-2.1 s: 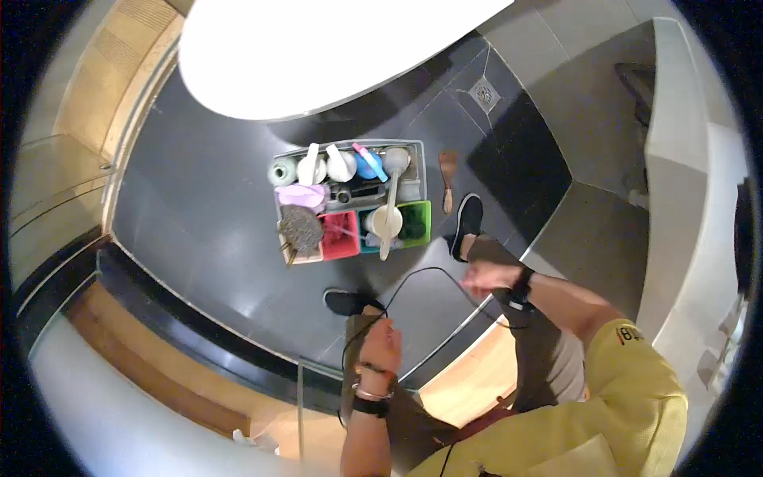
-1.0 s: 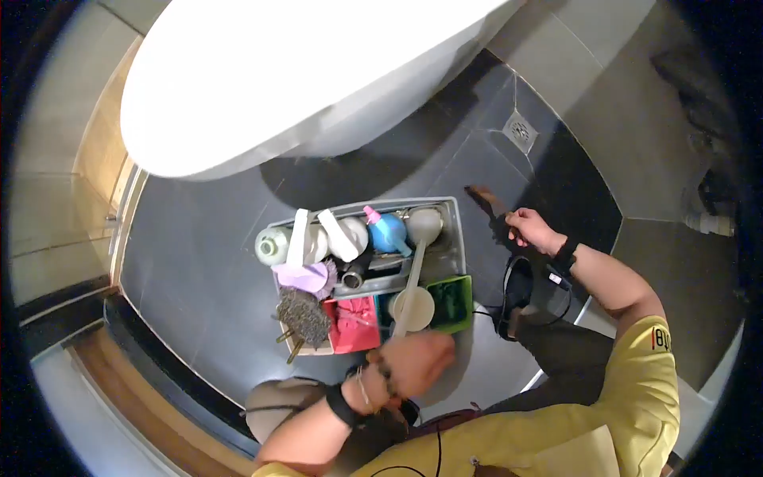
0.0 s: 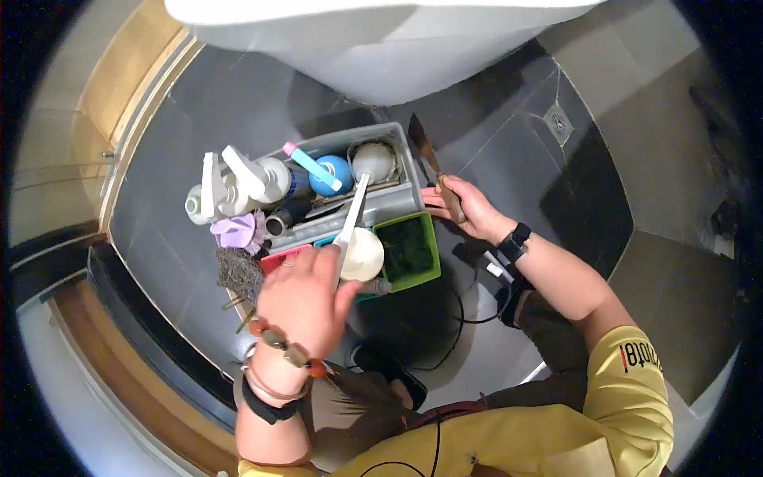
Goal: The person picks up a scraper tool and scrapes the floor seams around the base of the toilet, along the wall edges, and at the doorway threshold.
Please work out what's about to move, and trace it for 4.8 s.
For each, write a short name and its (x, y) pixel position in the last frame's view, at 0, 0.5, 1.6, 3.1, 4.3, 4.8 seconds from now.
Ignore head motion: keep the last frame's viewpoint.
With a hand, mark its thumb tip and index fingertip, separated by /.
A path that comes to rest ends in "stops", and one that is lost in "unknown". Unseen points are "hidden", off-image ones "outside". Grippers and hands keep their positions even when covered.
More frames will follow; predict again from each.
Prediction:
rusty scraper with wooden handle: (434, 166) (397, 137) (389, 130) (402, 124) (458, 107) (409, 133)
left hand: (349, 287)/(334, 255) (269, 348)/(243, 326) (307, 394)/(275, 378) (334, 371)/(305, 354) (340, 382)/(311, 364) unknown
right hand: (447, 176)/(435, 185) (416, 136)/(411, 123) (412, 123)/(409, 115) (425, 115)/(421, 108) (473, 101)/(469, 94) (427, 122)/(431, 121)

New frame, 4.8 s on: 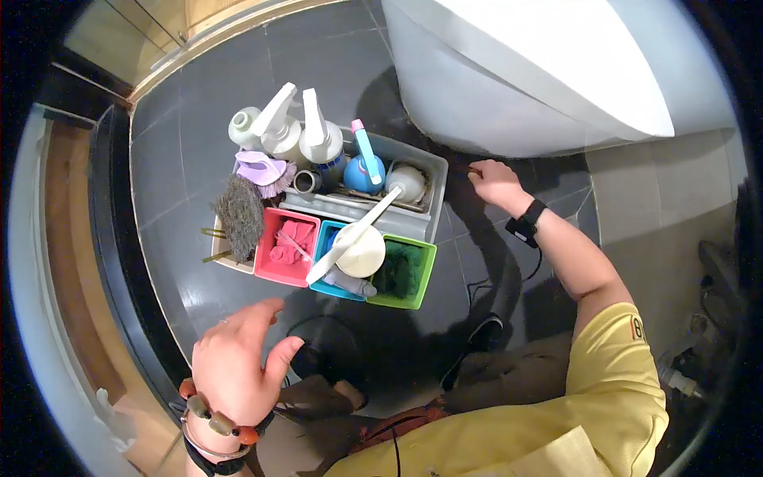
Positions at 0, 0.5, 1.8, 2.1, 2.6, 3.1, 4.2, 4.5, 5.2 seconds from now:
rusty scraper with wooden handle: (463, 168) (503, 177) (546, 180) (577, 215) (594, 208) (596, 165) (601, 181) (601, 191) (604, 192)
right hand: (473, 172)/(474, 174) (516, 185)/(513, 174) (558, 188)/(554, 179) (586, 227)/(586, 220) (598, 218)/(600, 217) (601, 175)/(601, 168) (606, 189)/(606, 187) (609, 200)/(608, 200) (609, 196)/(609, 196)

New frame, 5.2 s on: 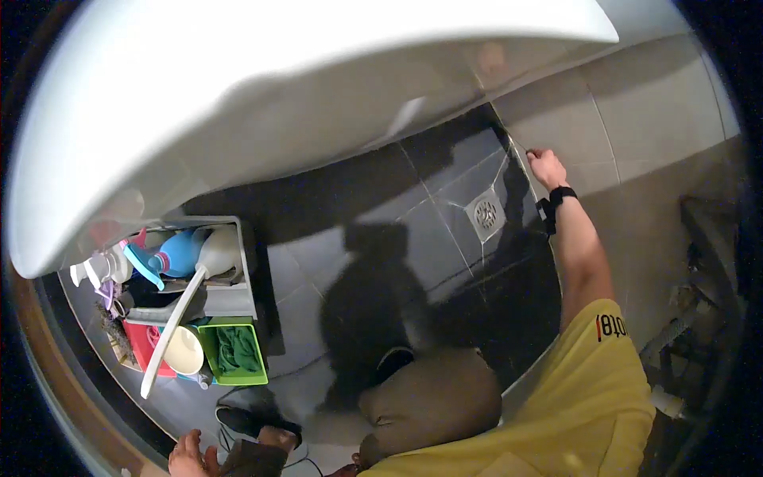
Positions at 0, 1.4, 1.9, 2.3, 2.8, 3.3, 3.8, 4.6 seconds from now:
rusty scraper with wooden handle: (522, 149) (513, 145) (517, 161) (517, 157) (522, 170) (523, 158) (515, 136) (513, 141)
left hand: (212, 446)/(200, 428) (219, 447)/(206, 429) (219, 447)/(206, 427) (219, 443)/(209, 424) stops
right hand: (530, 155)/(532, 153) (522, 157)/(524, 156) (526, 174)/(529, 173) (525, 170)/(528, 167) (530, 181)/(532, 180) (532, 168)/(533, 168) (525, 149)/(528, 148) (523, 143)/(531, 146)

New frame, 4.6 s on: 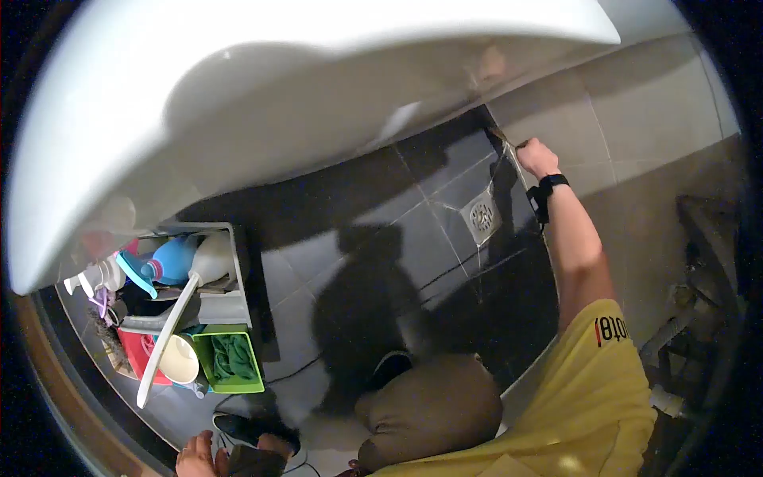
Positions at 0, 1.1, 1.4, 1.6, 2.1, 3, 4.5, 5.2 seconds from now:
rusty scraper with wooden handle: (509, 143) (513, 147) (511, 146) (512, 144) (511, 144) (502, 124) (517, 165) (512, 165)
right hand: (519, 146)/(527, 148) (525, 158)/(526, 156) (525, 158)/(526, 156) (525, 158)/(525, 156) (523, 159)/(524, 155) (505, 131)/(510, 132) (527, 185)/(530, 173) (519, 181)/(523, 170)

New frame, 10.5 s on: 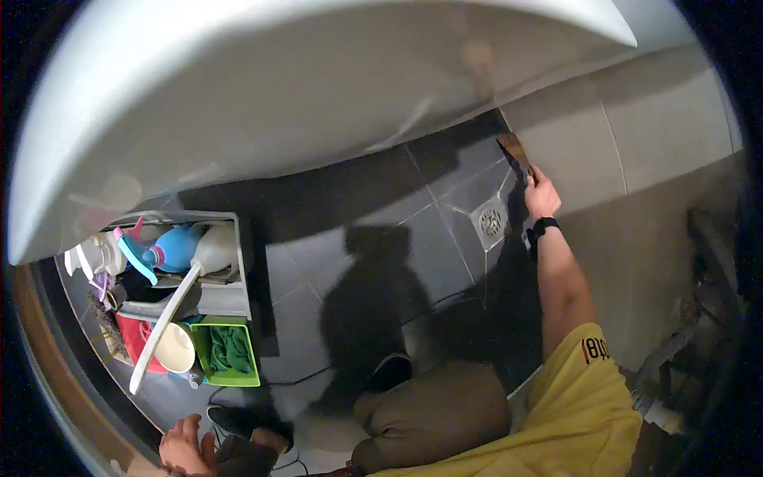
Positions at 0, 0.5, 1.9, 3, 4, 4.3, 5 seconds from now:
rusty scraper with wooden handle: (521, 159) (521, 158) (528, 133) (528, 131) (517, 133) (534, 175) (521, 137)
right hand: (530, 175)/(535, 165) (532, 174)/(535, 164) (538, 146)/(537, 154) (539, 149)/(540, 146) (524, 144)/(529, 143) (546, 183)/(548, 180) (531, 148)/(534, 147)

